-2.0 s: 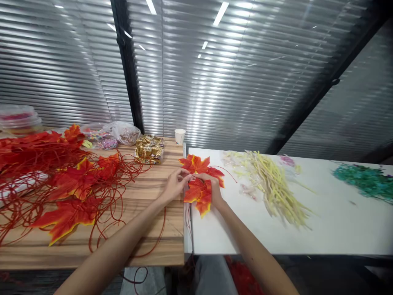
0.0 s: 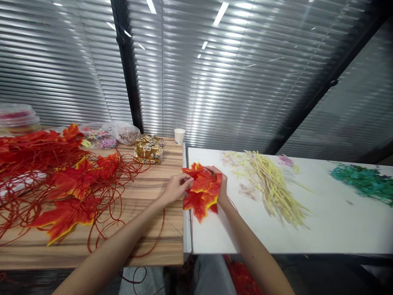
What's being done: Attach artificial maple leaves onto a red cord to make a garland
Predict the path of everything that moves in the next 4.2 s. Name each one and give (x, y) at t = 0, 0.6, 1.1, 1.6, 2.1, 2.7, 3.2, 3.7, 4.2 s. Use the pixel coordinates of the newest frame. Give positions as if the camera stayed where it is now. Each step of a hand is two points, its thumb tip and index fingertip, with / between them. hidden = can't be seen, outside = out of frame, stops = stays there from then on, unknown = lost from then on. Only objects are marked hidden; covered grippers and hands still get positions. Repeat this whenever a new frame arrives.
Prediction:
red cord garland with maple leaves: (201, 188) (203, 188) (203, 186) (197, 182) stops
left hand: (193, 180)/(193, 185) (191, 178)/(193, 182) (191, 182)/(194, 182) (186, 172)/(188, 179) (184, 169)/(185, 173) (189, 173)/(187, 174) stops
right hand: (209, 175)/(204, 169) (215, 170)/(212, 166) (219, 164)/(219, 163) (220, 164)/(220, 163) (218, 164)/(218, 165) stops

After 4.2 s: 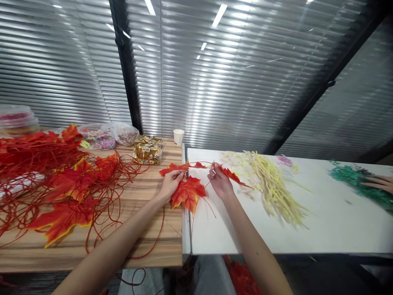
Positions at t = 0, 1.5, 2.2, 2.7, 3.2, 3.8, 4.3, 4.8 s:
left hand: (186, 173)/(187, 173) (187, 183)/(187, 178) (186, 183)/(187, 180) (187, 183)/(188, 181) (189, 184)/(189, 182) stops
right hand: (215, 165)/(214, 164) (212, 167)/(211, 167) (209, 168)/(209, 168) (209, 169)/(208, 168) (208, 169)/(206, 168) stops

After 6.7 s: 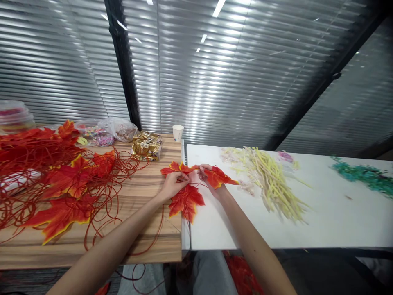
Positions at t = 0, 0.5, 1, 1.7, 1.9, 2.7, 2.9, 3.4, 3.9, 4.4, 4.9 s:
left hand: (188, 181)/(189, 181) (188, 181)/(190, 182) (188, 181)/(190, 181) (189, 180)/(189, 180) (189, 179)/(188, 178) (189, 178)/(187, 178) (188, 178)/(187, 178) (187, 178)/(187, 177) stops

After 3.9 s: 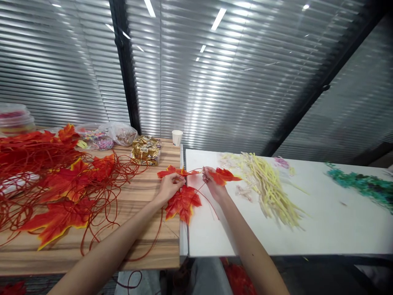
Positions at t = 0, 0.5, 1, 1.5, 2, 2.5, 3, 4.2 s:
red cord garland with maple leaves: (190, 188) (190, 188) (192, 187) (196, 184) (198, 183) (198, 182) (203, 184) (203, 183)
left hand: (186, 182)/(185, 181) (186, 182)/(185, 181) (188, 183)/(185, 179) (186, 181)/(186, 178) (183, 183)/(185, 175) (180, 176)/(184, 170) (189, 180)/(190, 176) (200, 235)/(198, 244)
right hand: (206, 171)/(205, 170) (207, 171)/(206, 168) (209, 170)/(209, 168) (215, 170)/(214, 165) (218, 166)/(219, 163) (219, 168)/(218, 163) stops

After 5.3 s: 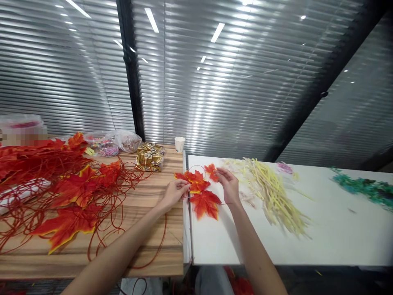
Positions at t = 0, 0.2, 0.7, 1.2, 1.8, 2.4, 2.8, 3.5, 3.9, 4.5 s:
large red maple leaf with yellow edge: (68, 224) (68, 224) (68, 224) (68, 224) (68, 224) (68, 224) (63, 229) (72, 203) (64, 165) (63, 147)
left hand: (192, 185)/(190, 187) (194, 187)/(192, 190) (194, 188)/(193, 190) (191, 188)/(191, 190) (190, 187)/(195, 181) (91, 232)/(88, 213) (86, 222)/(78, 214) (79, 206)/(79, 209) (57, 145)/(62, 150) (79, 141)/(82, 141)
right hand: (218, 174)/(218, 169) (207, 181)/(204, 173) (191, 193)/(187, 188) (192, 191)/(188, 191) (196, 187)/(192, 188) stops

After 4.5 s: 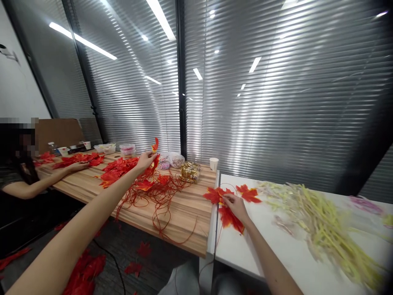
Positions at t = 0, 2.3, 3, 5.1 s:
red cord garland with maple leaves: (230, 206) (236, 198) (235, 196) (239, 198)
large red maple leaf with yellow edge: (153, 157) (218, 206) stops
left hand: (159, 155)/(159, 155) (225, 196)/(228, 196) (222, 196)/(223, 192) (223, 187)/(224, 184)

